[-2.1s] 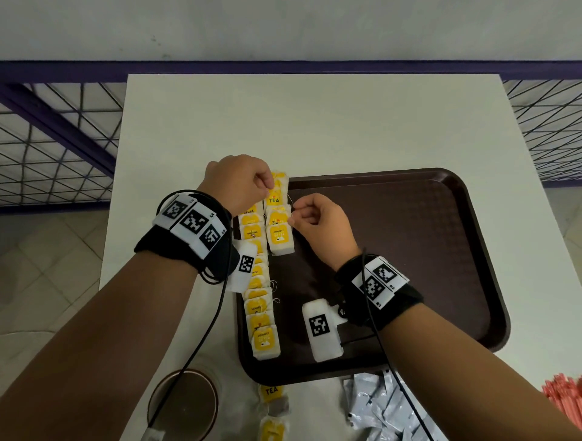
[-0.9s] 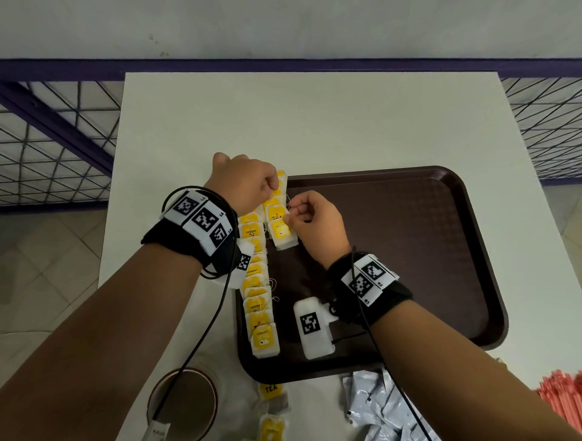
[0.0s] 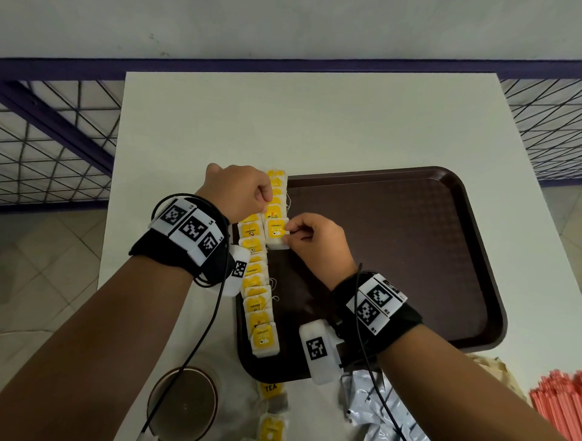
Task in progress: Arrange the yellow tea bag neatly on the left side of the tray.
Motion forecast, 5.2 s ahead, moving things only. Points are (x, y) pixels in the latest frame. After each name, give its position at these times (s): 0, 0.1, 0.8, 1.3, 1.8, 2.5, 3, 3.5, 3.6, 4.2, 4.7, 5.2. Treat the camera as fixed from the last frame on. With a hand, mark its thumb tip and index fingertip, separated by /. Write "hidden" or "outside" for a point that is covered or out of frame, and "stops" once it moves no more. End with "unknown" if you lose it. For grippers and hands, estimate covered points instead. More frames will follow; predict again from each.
small bunch of yellow-tagged tea bags: (273, 396) (273, 396) (273, 396) (273, 396) (273, 396) (293, 406) (305, 414) (308, 435) (309, 438) outside outside outside
left hand: (263, 197)/(268, 200) (255, 184)/(265, 189) (256, 164)/(271, 166) (264, 204)/(280, 193) outside outside outside outside outside outside outside outside
right hand: (285, 236)/(286, 229) (291, 223)/(289, 216) (295, 198)/(282, 180) (319, 262)/(307, 249) (298, 414)/(270, 402) (298, 424)/(275, 398) (305, 438)/(295, 418) (316, 434)/(306, 427) (318, 438)/(311, 432) outside outside outside

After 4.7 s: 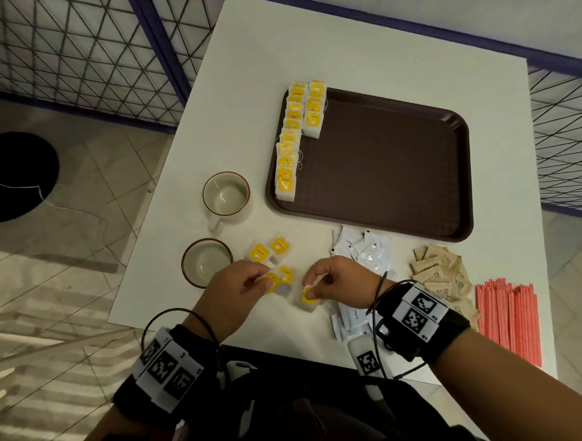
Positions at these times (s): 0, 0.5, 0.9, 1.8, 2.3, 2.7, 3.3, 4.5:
small bunch of yellow-tagged tea bags: (309, 297) (287, 282) (286, 283) (282, 250) (325, 204) (338, 185) (343, 177) (335, 147)
yellow-tagged tea bag: (279, 246) (279, 246) (280, 246) (270, 251) (302, 199) (308, 207) (317, 174) (294, 135)
left hand: (275, 279)/(273, 278) (271, 259)/(270, 256) (267, 244)/(272, 243) (271, 244)/(272, 247) (302, 197)/(304, 193) (304, 199)/(308, 198) (315, 164)/(316, 161) (290, 123)/(298, 118)
right hand: (306, 295)/(306, 290) (287, 285)/(284, 278) (294, 281)/(290, 278) (281, 248)/(285, 243) (329, 206)/(331, 197) (342, 180)/(341, 171) (348, 172)/(345, 161) (342, 148)/(346, 131)

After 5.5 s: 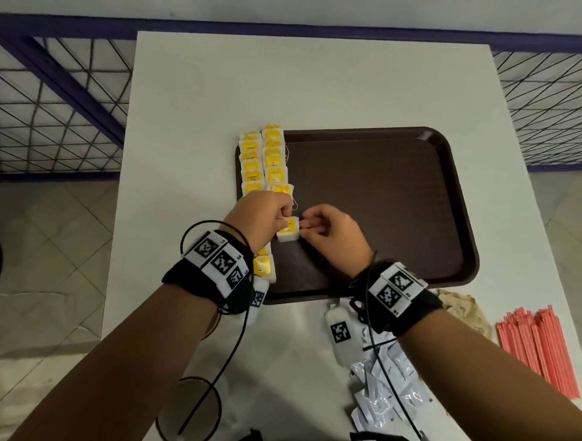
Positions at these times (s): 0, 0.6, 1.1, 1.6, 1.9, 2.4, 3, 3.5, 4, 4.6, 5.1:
yellow-tagged tea bag: (282, 193) (283, 198) (286, 204) (282, 207) (280, 206) (281, 211) (282, 212) (282, 212) (280, 215) (282, 218) (277, 218)
left hand: (289, 222)/(288, 219) (269, 191)/(274, 176) (269, 192)/(280, 184) (264, 172)/(274, 181) (262, 173)/(278, 185) (272, 178)/(285, 178) (269, 185)/(278, 176) (271, 183)/(280, 181) (280, 193)/(279, 182) (280, 201)/(278, 190) (274, 193)/(277, 192)
right hand: (302, 232)/(303, 219) (293, 212)/(294, 205) (296, 208)/(296, 198) (287, 208)/(296, 197) (291, 204)/(293, 196) (290, 205)/(288, 201) (290, 208)/(296, 197) (293, 210)/(297, 198) (288, 216)/(290, 202) (294, 219)/(299, 210) (298, 217)/(291, 214)

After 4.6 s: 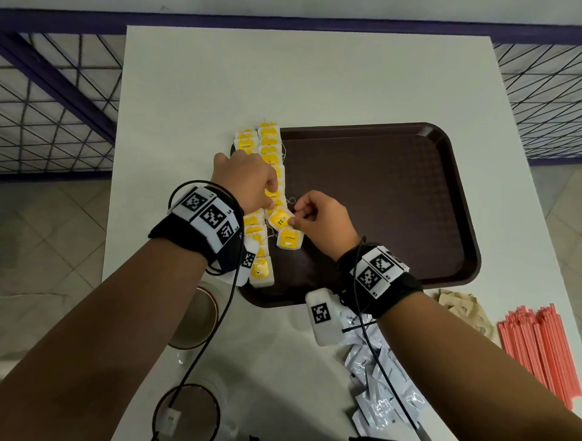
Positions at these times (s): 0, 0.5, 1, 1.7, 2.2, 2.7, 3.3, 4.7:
small bunch of yellow-tagged tea bags: (290, 238) (290, 238) (282, 241) (278, 238) stops
left hand: (277, 201)/(275, 189) (271, 193)/(274, 192) (275, 205)/(277, 203) (243, 187)/(250, 179) (259, 173)/(264, 169) (251, 171)/(256, 163) (256, 194)/(265, 190) (280, 206)/(280, 201)
right hand: (292, 220)/(297, 210) (296, 217)/(289, 215) (288, 239)/(288, 237) (288, 245)/(289, 230) (295, 213)/(291, 198) (295, 191)/(286, 172) (288, 208)/(285, 204) (290, 230)/(291, 228)

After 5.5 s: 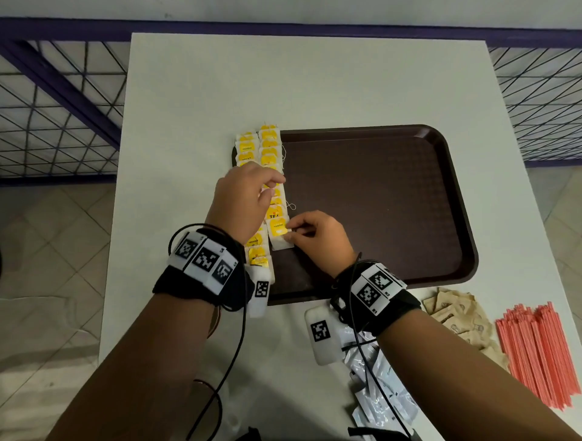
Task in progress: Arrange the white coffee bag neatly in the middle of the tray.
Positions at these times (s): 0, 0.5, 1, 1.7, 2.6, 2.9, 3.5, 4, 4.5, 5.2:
stack of white coffee packets: (353, 324) (353, 324) (363, 316) (365, 316) (370, 332) (378, 332) (351, 325) (362, 367) (351, 366) (338, 351)
left hand: (272, 188)/(285, 179) (327, 339)/(331, 324) (350, 321)/(324, 309) (350, 304)/(359, 303) (327, 312)/(350, 318) (339, 312)/(354, 318) (355, 341)/(371, 327) (387, 365)/(396, 336) (371, 374)/(382, 333) (367, 333)/(364, 330)
right hand: (287, 234)/(287, 227) (389, 327)/(381, 310) (377, 336)/(384, 302) (372, 320)/(363, 297) (385, 322)/(379, 300) (397, 325)/(395, 298) (368, 312)/(362, 297) (364, 353)/(368, 312) (348, 339)/(355, 329) (333, 392)/(325, 298)

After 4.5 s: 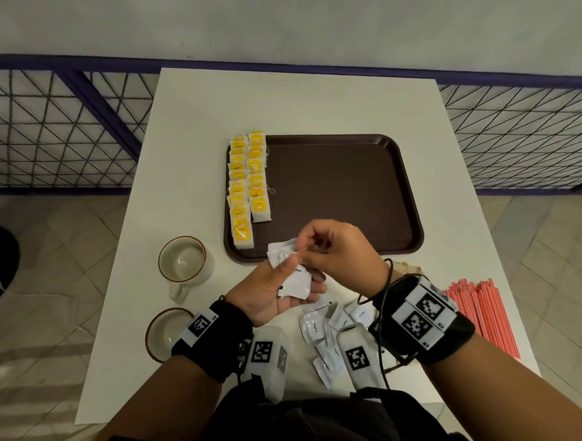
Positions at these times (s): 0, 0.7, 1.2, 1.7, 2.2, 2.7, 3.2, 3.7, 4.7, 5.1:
stack of white coffee packets: (291, 268) (288, 271) (318, 300) (295, 292) (272, 272) (263, 252) (285, 253) (281, 251) (271, 261) (284, 238)
white coffee packet: hidden hidden (358, 318) (350, 300) (342, 256) (314, 261) (303, 260) hidden hidden hidden
left hand: (296, 255)/(320, 256) (308, 253)/(310, 260) (314, 336)/(313, 305) (301, 300)/(300, 295) (286, 286)/(291, 275) (285, 241)/(293, 237) (295, 235)/(304, 231) (298, 243)/(300, 229) (285, 251)/(290, 246) (296, 229)/(297, 208)
right hand: (294, 258)/(298, 248) (284, 305)/(283, 237) (355, 335)/(339, 289) (345, 315)/(337, 283) (339, 264)/(341, 263) (312, 270)/(317, 257) (299, 265)/(312, 257) (290, 247)/(302, 252) (277, 294)/(283, 222) (290, 234)/(277, 224)

